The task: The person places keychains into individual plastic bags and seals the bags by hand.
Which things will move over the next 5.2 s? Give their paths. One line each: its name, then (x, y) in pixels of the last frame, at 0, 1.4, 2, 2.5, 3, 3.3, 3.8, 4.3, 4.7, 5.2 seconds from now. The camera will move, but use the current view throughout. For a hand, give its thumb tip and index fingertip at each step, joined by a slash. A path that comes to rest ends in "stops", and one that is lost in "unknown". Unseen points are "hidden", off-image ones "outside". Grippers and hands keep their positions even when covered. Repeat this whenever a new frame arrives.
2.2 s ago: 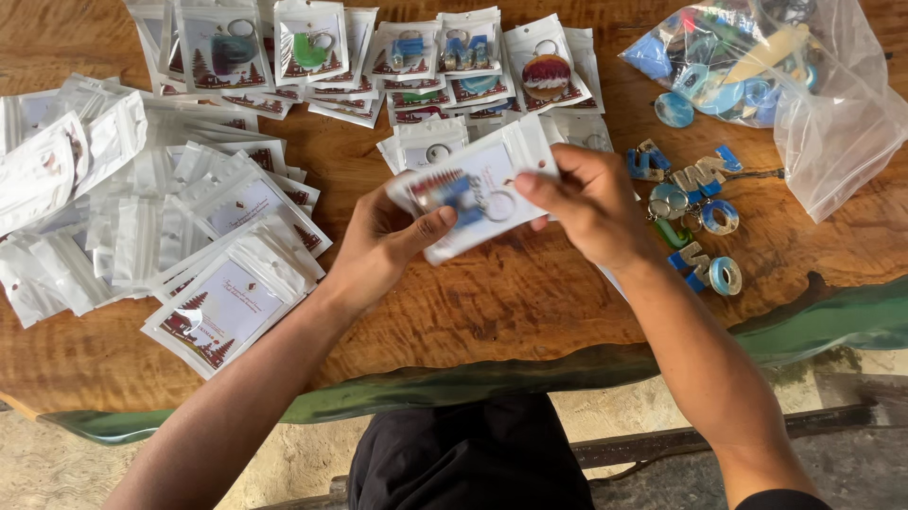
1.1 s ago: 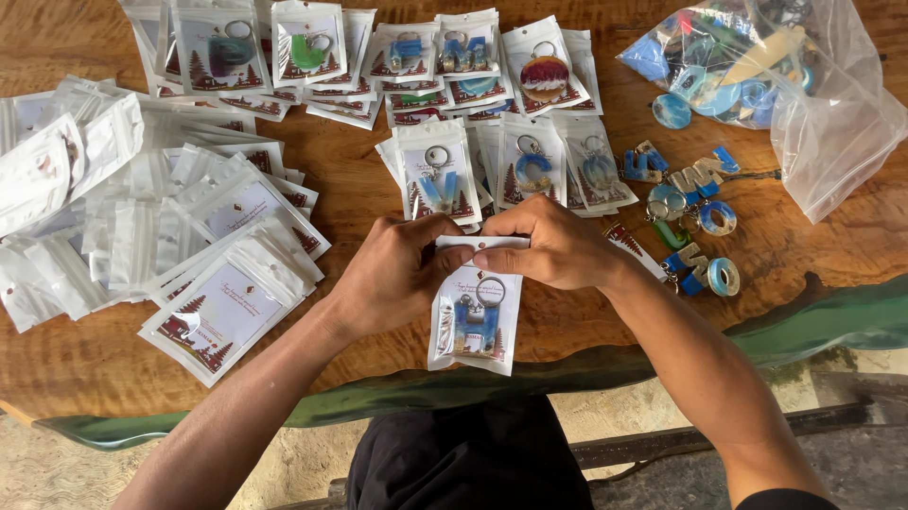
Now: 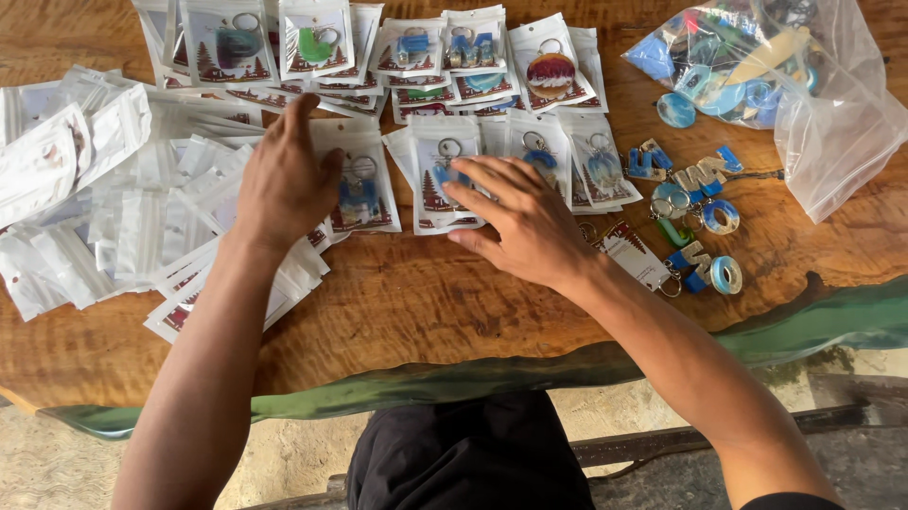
white zip pouch with printed card: (182, 312) (182, 312) (182, 312) (182, 312) (182, 312) (182, 312) (265, 312) (269, 311) (238, 289) (245, 257)
left hand: (333, 157)/(317, 102) (404, 199)/(397, 137) (264, 269)/(241, 221) (280, 264)/(251, 236) (278, 241)/(261, 223) (279, 257)/(247, 219) (293, 263)/(257, 206) (284, 259)/(263, 209) (254, 237)/(253, 203) (231, 209)/(232, 206)
right hand: (449, 233)/(443, 185) (461, 216)/(450, 181) (462, 211)/(457, 175) (467, 208)/(462, 173) (469, 207)/(467, 170) (470, 205)/(467, 170) (467, 207)/(466, 168) (360, 277)/(347, 220) stops

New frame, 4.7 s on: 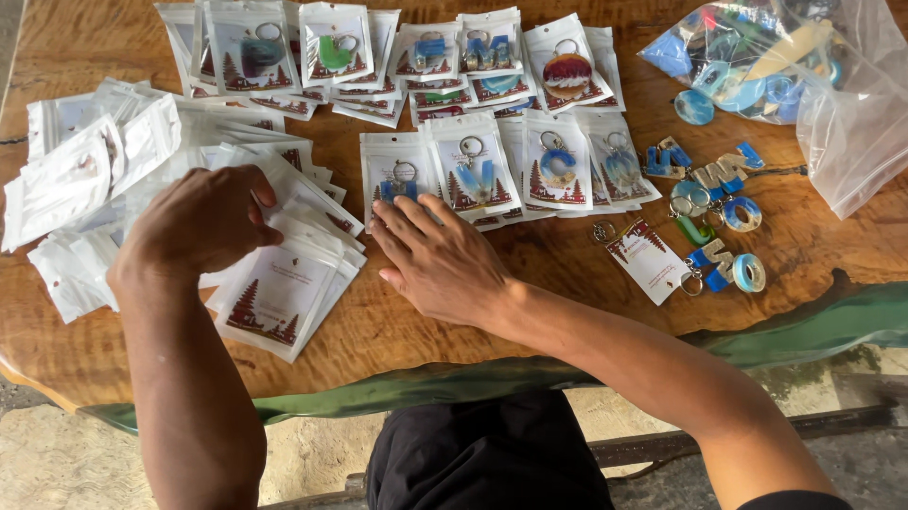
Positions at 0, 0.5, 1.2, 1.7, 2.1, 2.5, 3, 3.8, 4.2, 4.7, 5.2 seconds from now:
white zip pouch with printed card: (277, 292) (286, 262) (463, 150) (504, 156) (488, 159) (506, 142) (520, 151) (462, 157) (459, 156) (510, 130) (542, 145)
left hand: (278, 242)/(276, 208) (257, 214)/(257, 211) (407, 195)/(372, 214) (452, 195)/(411, 230) (450, 202)/(456, 200) (447, 196)/(448, 196) (426, 181)/(481, 214) (438, 222)/(448, 155) (441, 218)/(459, 175) (430, 206)/(452, 162) (459, 221)/(474, 175)
right hand: (380, 275)/(373, 220) (379, 272)/(368, 223) (508, 130)/(520, 97) (484, 123)/(520, 67) (436, 229)/(445, 172) (454, 196)/(454, 189) (472, 177)/(464, 179) (461, 180)/(450, 184) (460, 177)/(466, 192) (587, 148)/(575, 125) (661, 173)/(664, 146)

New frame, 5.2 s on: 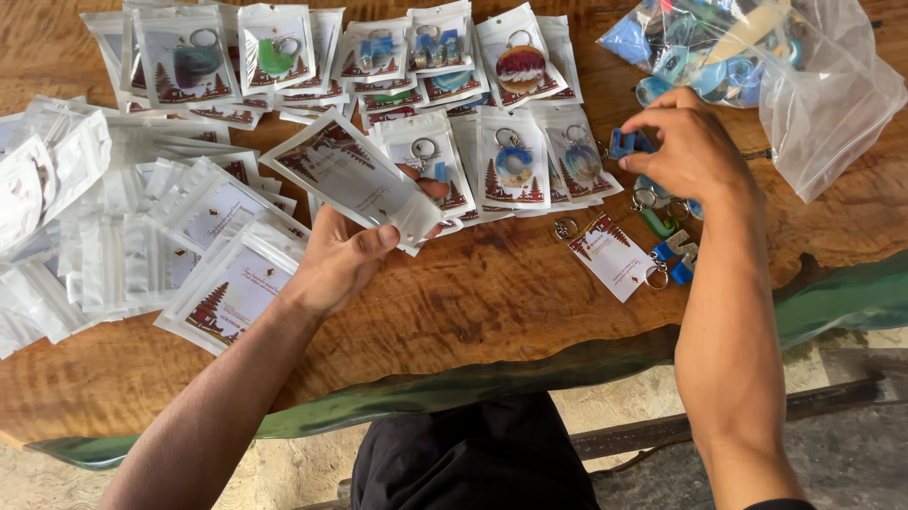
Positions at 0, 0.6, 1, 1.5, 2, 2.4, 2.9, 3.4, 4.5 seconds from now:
white zip pouch with printed card: (352, 178) (360, 184) (364, 188) (377, 201) (391, 218) (415, 246) (456, 204) (458, 244) (463, 239)
blue resin letter F keychain: (629, 144) (688, 66) (518, 168) (472, 244) (457, 230) (465, 251) (505, 233) (506, 251) (494, 245)
left hand: (393, 232)/(416, 180) (399, 240)/(422, 181) (405, 242)/(419, 171) (426, 260)/(427, 171) (444, 267)/(459, 227) (475, 288)/(460, 190) (313, 226)/(443, 224) (436, 251)/(454, 266) (433, 234)/(463, 248)
right hand: (623, 163)/(625, 135) (691, 104)/(699, 42) (532, 196)/(516, 143) (484, 245)/(465, 225) (471, 233)/(465, 214) (478, 237)/(461, 215) (519, 223)/(508, 214) (514, 239)/(517, 257) (502, 226)/(501, 249)

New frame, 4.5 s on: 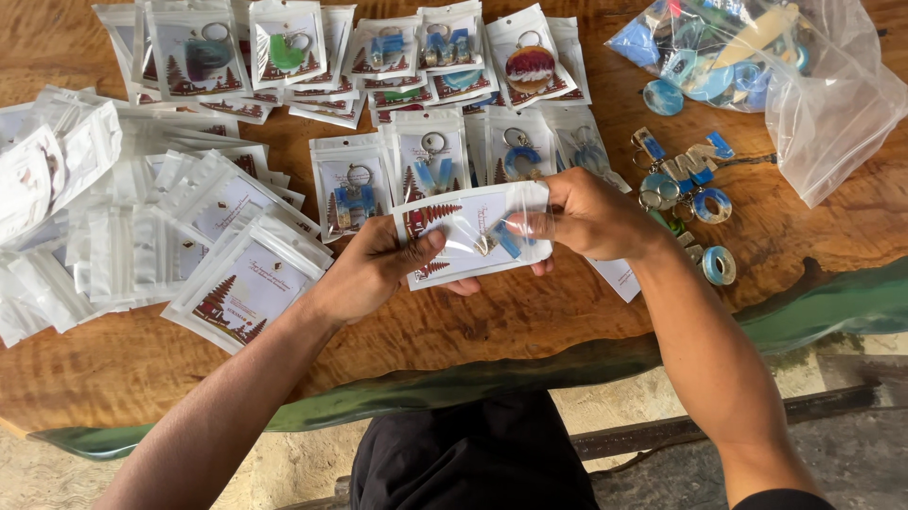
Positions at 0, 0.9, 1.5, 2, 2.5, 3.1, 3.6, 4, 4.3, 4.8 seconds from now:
white zip pouch with printed card: (472, 235) (481, 244) (475, 242) (475, 244) (466, 221) (481, 240) (470, 214) (478, 229) (458, 290) (463, 283)
blue resin letter F keychain: (504, 241) (491, 236) (486, 241) (474, 247) (462, 227) (477, 244) (461, 221) (473, 241) (461, 300) (465, 293)
left hand: (443, 229)/(472, 244) (454, 241)/(484, 255) (462, 227)/(465, 256) (456, 242)/(469, 255) (441, 224)/(469, 217) (456, 235)/(485, 235) (429, 221)/(465, 211) (408, 211)/(452, 207) (468, 252)/(444, 266) (455, 234)/(437, 258)
right hand: (511, 222)/(510, 246) (495, 234)/(497, 238) (500, 229)/(502, 243) (492, 244)/(503, 242) (532, 212)/(524, 200) (491, 229)/(503, 217) (515, 195)/(510, 200) (518, 202)/(522, 211) (478, 250)/(482, 259) (464, 244)/(494, 251)

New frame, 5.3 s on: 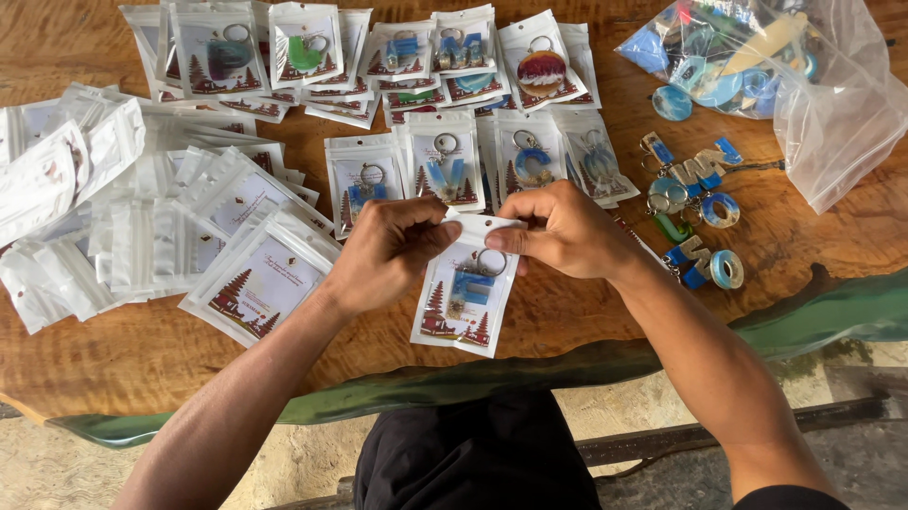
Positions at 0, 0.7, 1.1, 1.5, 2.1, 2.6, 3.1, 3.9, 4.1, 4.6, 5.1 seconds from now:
white zip pouch with printed card: (468, 280) (335, 176) (363, 182) (366, 182) (360, 165) (361, 156) stops
blue resin letter F keychain: (470, 290) (341, 178) (365, 184) (368, 185) (367, 162) stops
white zip pouch with printed card: (258, 285) (258, 285) (258, 285) (258, 285) (258, 285) (274, 289) (355, 231) (486, 183) (489, 186) (473, 156) (436, 201)
left hand: (451, 225)/(441, 250) (301, 134)/(282, 156) (344, 162)/(306, 142) (396, 227)/(330, 150) (371, 231)/(350, 143) (294, 270)/(291, 215) (327, 203)/(320, 193) (431, 213)/(440, 231) (437, 232)/(435, 247) (453, 221)/(445, 234) (482, 240)/(454, 253)
right hand: (489, 243)/(498, 253) (456, 235)/(440, 192) (457, 234)/(440, 205) (453, 228)/(438, 200) (451, 224)/(439, 192) (445, 235)/(444, 204) (453, 262)/(445, 208) (522, 164)/(525, 145) (516, 166)/(522, 134) (453, 246)/(471, 202) (495, 221)/(484, 204)

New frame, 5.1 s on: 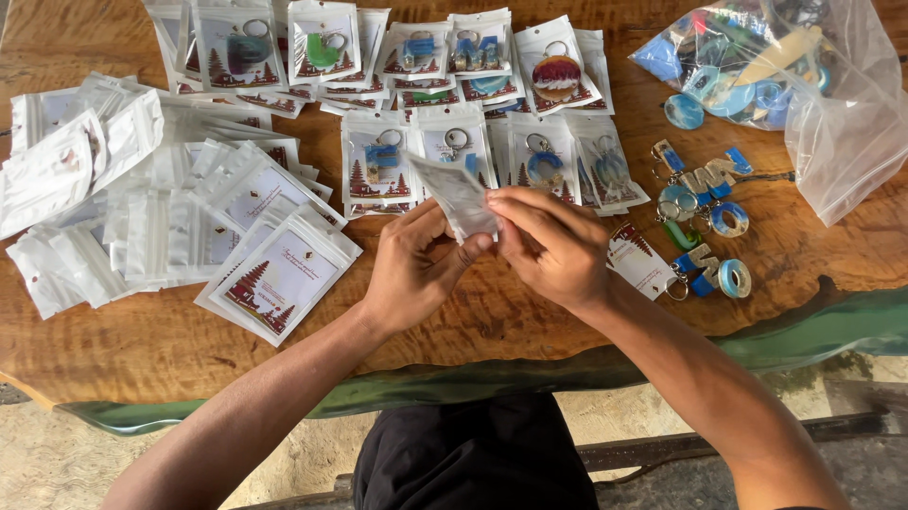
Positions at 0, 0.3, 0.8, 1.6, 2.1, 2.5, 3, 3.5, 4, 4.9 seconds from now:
white zip pouch with printed card: (457, 198) (442, 204) (447, 188) (449, 209) (430, 196) (427, 188) (422, 187) (444, 207) (463, 184) (489, 213)
small blue and gold letter keychain: (668, 156) (668, 156) (668, 156) (668, 156) (668, 152) (724, 88) (505, 215) (488, 213) (501, 196) (479, 211)
left hand: (494, 240)/(465, 253) (471, 250)/(486, 208) (481, 250)/(481, 198) (488, 272)/(480, 186) (469, 258)/(464, 177) (467, 244)/(477, 180) (478, 241)/(465, 167) (497, 270)/(496, 220) (458, 240)/(465, 182) (461, 214)/(452, 225)
right hand: (507, 222)/(496, 205) (497, 220)/(497, 221) (498, 220)/(489, 223) (496, 253)/(493, 209) (667, 159)/(682, 149) (720, 80)/(726, 82) (512, 229)/(503, 204) (497, 234)/(494, 205) (517, 213)/(513, 200) (495, 222)/(498, 208)

